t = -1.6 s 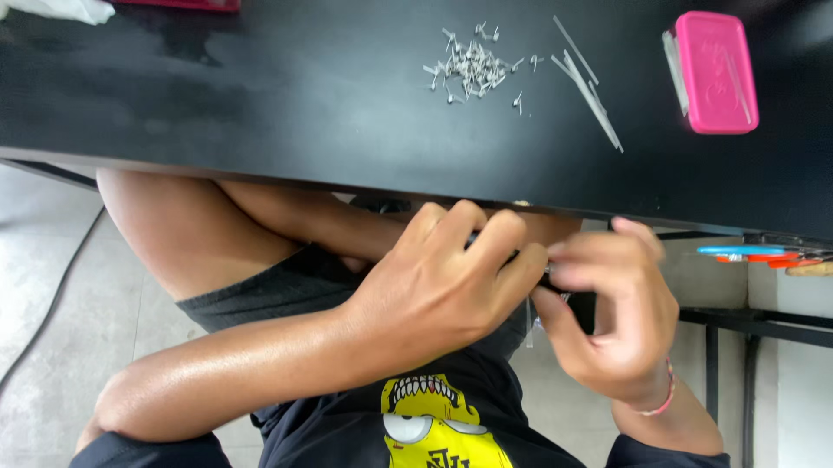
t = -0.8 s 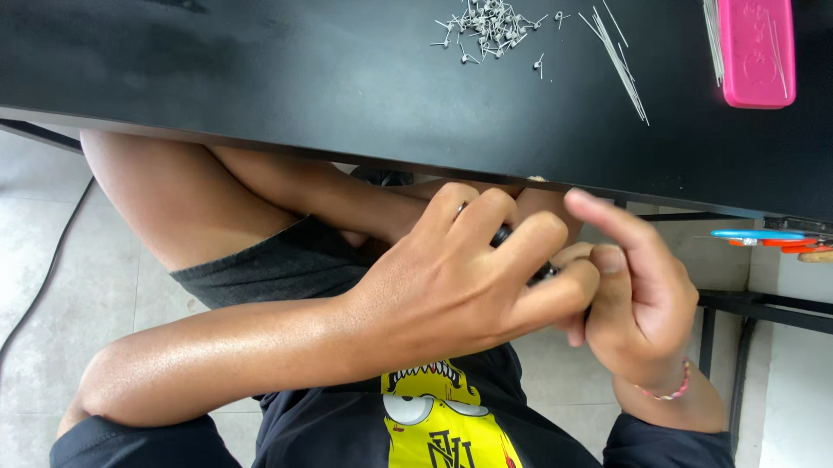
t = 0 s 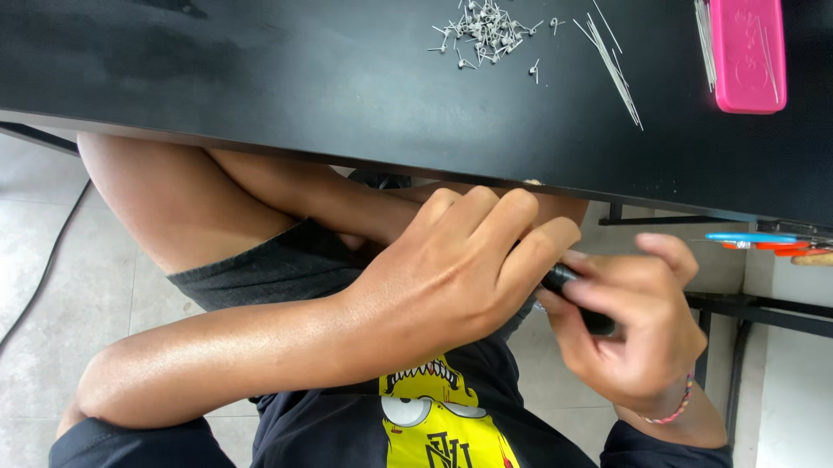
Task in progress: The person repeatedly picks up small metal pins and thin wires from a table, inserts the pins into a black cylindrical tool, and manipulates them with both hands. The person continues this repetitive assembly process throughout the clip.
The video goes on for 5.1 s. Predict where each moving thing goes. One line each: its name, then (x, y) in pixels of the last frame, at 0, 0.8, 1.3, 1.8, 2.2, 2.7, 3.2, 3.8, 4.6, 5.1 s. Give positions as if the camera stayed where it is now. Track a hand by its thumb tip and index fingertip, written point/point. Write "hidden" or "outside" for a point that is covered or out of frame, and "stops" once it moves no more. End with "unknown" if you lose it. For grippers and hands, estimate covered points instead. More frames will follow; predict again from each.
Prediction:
black coiling tool with metal rod: (521, 250) (495, 241) (482, 230) (483, 230) (486, 228) (488, 226) (491, 247) (521, 179) (557, 98) (568, 295)
black cylindrical winding cap: (568, 282) (567, 304) (568, 297) (532, 259) (558, 273) (538, 254) (579, 291) (613, 267) (667, 231) (638, 334)
thin metal wire: hidden hidden (445, 206) (445, 209) (447, 206) (449, 203) (566, 281) hidden hidden hidden
thin metal wire: hidden hidden hidden hidden hidden hidden hidden hidden (591, 178) (587, 275)
left hand: (520, 233)/(552, 229) (529, 241)/(518, 282) (525, 242)/(517, 266) (528, 232)/(525, 260) (510, 232)/(520, 240) (513, 227)/(512, 261) (567, 314)/(573, 290) (501, 131)/(500, 38) (560, 141)/(547, 151) (546, 280)/(532, 270)
right hand: (543, 288)/(565, 291) (595, 293)/(543, 229) (596, 266)/(597, 212) (580, 273)/(550, 196) (542, 282)/(564, 281) (565, 277)/(567, 232) (602, 239)/(527, 230) (615, 105)/(629, 77) (642, 187)/(628, 206) (662, 274)/(654, 302)

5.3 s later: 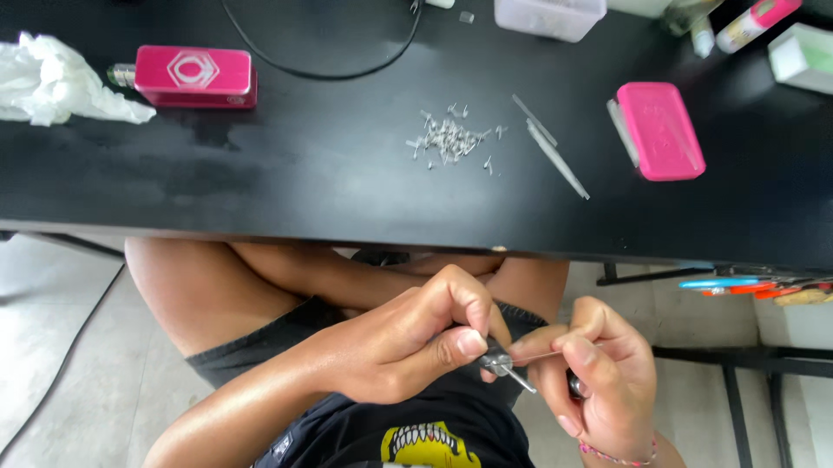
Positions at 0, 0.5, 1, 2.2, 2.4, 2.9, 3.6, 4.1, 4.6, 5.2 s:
black coiling tool with metal rod: (492, 356) (482, 341) (492, 298) (471, 311) (456, 298) (473, 307) (458, 305) (456, 305) (453, 305) (446, 302)
black cylindrical winding cap: (577, 386) (561, 335) (549, 297) (532, 329) (531, 328) (517, 330) (537, 337) (529, 340) (524, 351) (524, 350)
thin metal wire: (536, 356) (528, 355) (525, 257) hidden hidden (530, 301) hidden hidden hidden (419, 284)
left hand: (473, 340)/(476, 335) (482, 350)/(491, 333) (486, 302)/(515, 285) (504, 323)/(501, 304) (489, 297)/(481, 322) (473, 296)/(474, 311) (507, 315)/(510, 308) (499, 315)/(485, 318) (498, 311)/(507, 305) (474, 303)/(470, 330)
right hand: (571, 340)/(582, 364) (561, 369)/(563, 376) (568, 306)/(561, 299) (512, 284)/(536, 357) (564, 340)/(492, 309) (508, 339)/(523, 332) (538, 346)/(512, 287) (539, 335)/(558, 284) (536, 328)/(514, 283) (542, 324)/(535, 280)

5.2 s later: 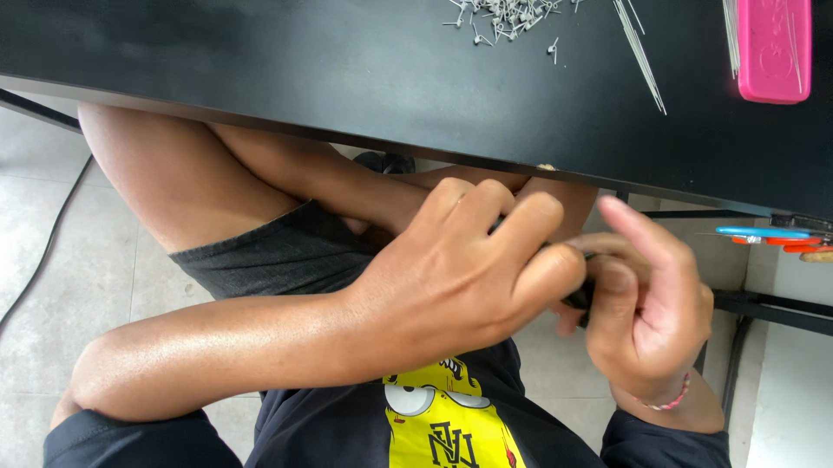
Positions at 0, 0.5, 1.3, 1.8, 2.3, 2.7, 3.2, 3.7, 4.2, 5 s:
black coiling tool with metal rod: (497, 225) (499, 226) (499, 218) (517, 222) (505, 206) (538, 156) (594, 71) (606, 285) (601, 319) (586, 231)
black cylindrical winding cap: (581, 294) (578, 293) (572, 290) (602, 287) (675, 190) (685, 76) (674, 224) hidden hidden (631, 204)
thin metal wire: (461, 196) (459, 194) (534, 231) (600, 264) hidden hidden hidden hidden hidden hidden
thin metal wire: hidden hidden hidden hidden hidden hidden (594, 168) (613, 245) (623, 319) (676, 159)
left hand: (538, 231)/(526, 267) (577, 254)/(536, 259) (557, 231)/(534, 255) (595, 307)/(604, 278) (511, 247)/(511, 193) (521, 51)/outside (601, 126)/(576, 136) (585, 263)/(568, 255) (596, 292)/(578, 278) (577, 235)/(642, 211)
right hand: (615, 266)/(610, 206) (595, 287)/(558, 197) (600, 268)/(569, 219) (644, 234)/(538, 210) (646, 188)/(631, 178) (669, 52)/(665, 64) (626, 176)/(616, 199) (689, 276)/(685, 276) (660, 334)/(665, 332) (641, 219)/(649, 183)

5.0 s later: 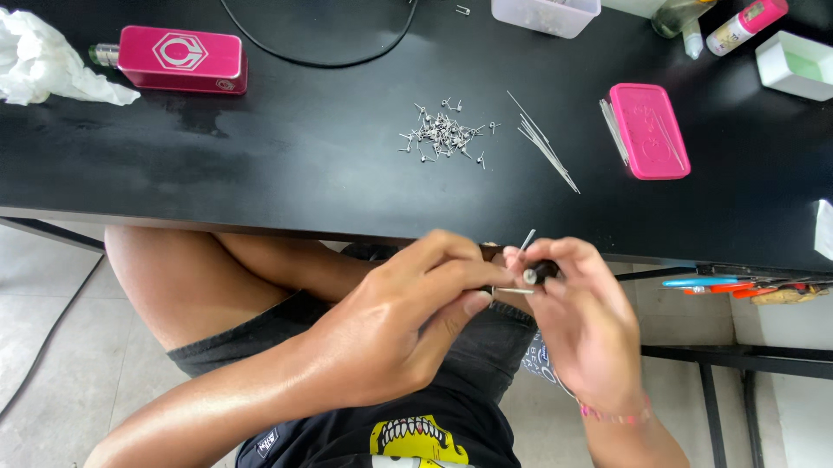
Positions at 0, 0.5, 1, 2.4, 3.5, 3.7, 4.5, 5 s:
black coiling tool with metal rod: (484, 291) (490, 311) (483, 316) (454, 291) (449, 292) (445, 288) (448, 295) (465, 303)
black cylindrical winding cap: (540, 272) (550, 319) (524, 322) (524, 346) (515, 347) (529, 331) (520, 351) (516, 331)
thin metal wire: (526, 242) (517, 265) hidden (422, 270) (418, 274) (414, 270) (417, 276) hidden
left hand: (479, 295)/(515, 275) (493, 321)/(513, 301) (501, 326)/(499, 305) (504, 302)/(479, 319) (482, 297)/(478, 314) (471, 285)/(482, 296) (471, 297)/(481, 321) (460, 289)/(476, 301)
right hand: (550, 282)/(547, 256) (557, 320)/(547, 312) (530, 289)/(527, 348) (537, 314)/(511, 291) (524, 335)/(513, 296) (510, 323)/(516, 275) (534, 319)/(514, 295) (522, 354)/(516, 293)

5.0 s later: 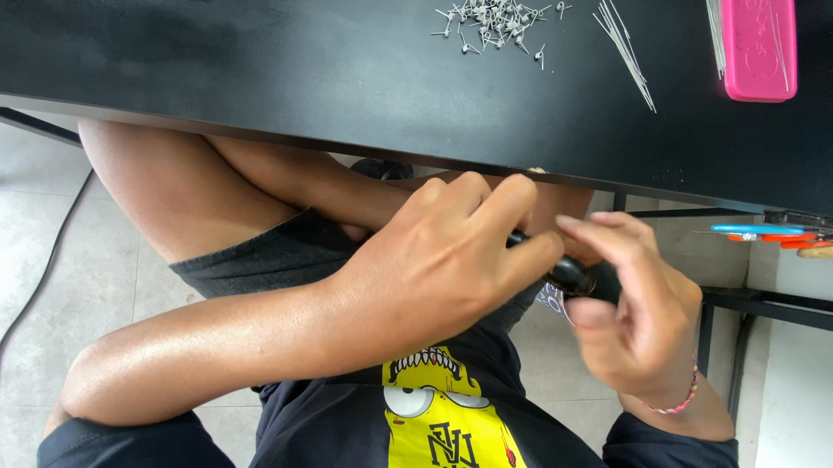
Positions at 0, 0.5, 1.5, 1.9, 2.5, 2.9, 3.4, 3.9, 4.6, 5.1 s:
black coiling tool with metal rod: (515, 241) (494, 222) (494, 250) (519, 190) (563, 82) (567, 231) (587, 315) (590, 285) (569, 259) (562, 250)
black cylindrical winding cap: (571, 277) (571, 293) (674, 217) (668, 218) (657, 219) (614, 294) (623, 344) (628, 312) (635, 269) (612, 261)
thin metal wire: hidden hidden hidden hidden (580, 172) (590, 233) (602, 314) (608, 273) (618, 201) hidden
left hand: (510, 222)/(531, 239) (538, 235)/(545, 255) (503, 278)/(517, 219) (494, 92)/outside (570, 135)/(553, 143) (553, 223)/(545, 213) (576, 288)/(559, 280) (595, 301)/(633, 289) (567, 273)/(600, 242) (578, 265)/(592, 240)
right hand: (581, 309)/(573, 230) (603, 247)/(567, 201) (671, 238)/(700, 210) (630, 66)/(666, 41) (614, 177)/(606, 187) (661, 264)/(647, 269) (651, 327)/(648, 333) (617, 269)/(620, 317) (641, 269)/(631, 261) (600, 263)/(600, 252)

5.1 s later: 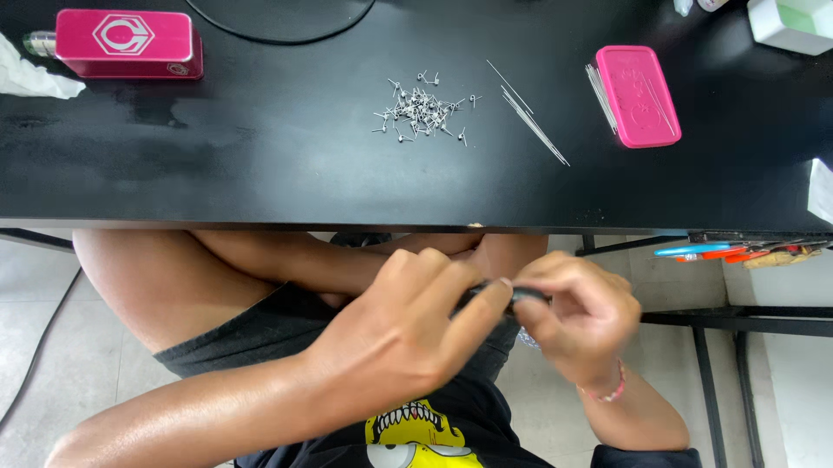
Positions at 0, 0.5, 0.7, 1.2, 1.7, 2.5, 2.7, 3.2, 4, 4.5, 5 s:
black coiling tool with metal rod: (474, 294) (436, 277) (452, 278) (453, 283) (436, 275) (435, 281) (434, 282) (430, 278) (433, 280) (453, 287) (433, 275)
black cylindrical winding cap: (530, 298) (510, 303) (499, 296) (505, 305) (517, 329) (512, 305) (522, 335) (514, 325) (520, 320) (502, 309) (522, 315)
thin metal wire: hidden hidden hidden (508, 273) (403, 257) stops
left hand: (486, 304)/(495, 283) (472, 277)/(478, 279) (443, 267)/(453, 281) (457, 272)/(457, 285) (489, 287)/(473, 298) (455, 273)/(467, 277) (482, 291)/(472, 309) (453, 275)/(460, 299) (449, 282)/(448, 317) (448, 271)/(447, 294) (456, 275)/(459, 302)
right hand: (516, 300)/(523, 291) (527, 292)/(495, 299) (498, 307)/(505, 305) (500, 312)/(509, 293) (526, 284)/(501, 269) (511, 313)/(540, 282) (535, 298)/(517, 262) (529, 353)/(500, 271) (494, 315)/(501, 277) (494, 318)/(513, 315) (508, 318)/(506, 270)

